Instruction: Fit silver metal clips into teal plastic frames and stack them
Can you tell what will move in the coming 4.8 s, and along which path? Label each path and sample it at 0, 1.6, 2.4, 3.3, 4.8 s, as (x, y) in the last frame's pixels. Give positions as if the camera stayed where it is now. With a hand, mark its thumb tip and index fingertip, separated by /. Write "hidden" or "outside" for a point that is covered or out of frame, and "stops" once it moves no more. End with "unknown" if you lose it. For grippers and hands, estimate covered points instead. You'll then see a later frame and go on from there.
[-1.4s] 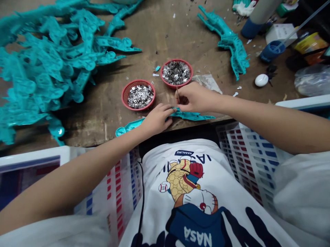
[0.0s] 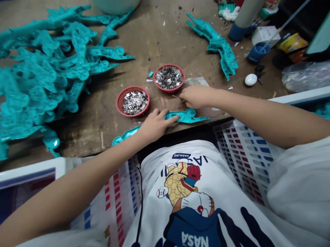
teal plastic frame: (166, 118) hidden (218, 30) (222, 27) (223, 28)
thin metal pick tool: (176, 97) (186, 88) stops
left hand: (165, 123)/(177, 116) (158, 116)/(162, 117) (158, 118)/(160, 120) (157, 118)/(160, 121) (157, 120)/(161, 122)

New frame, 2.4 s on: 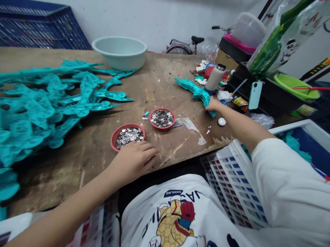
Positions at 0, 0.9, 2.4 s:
right hand: (205, 111)/(212, 97) (203, 103)/(211, 99) (205, 103)/(213, 97)

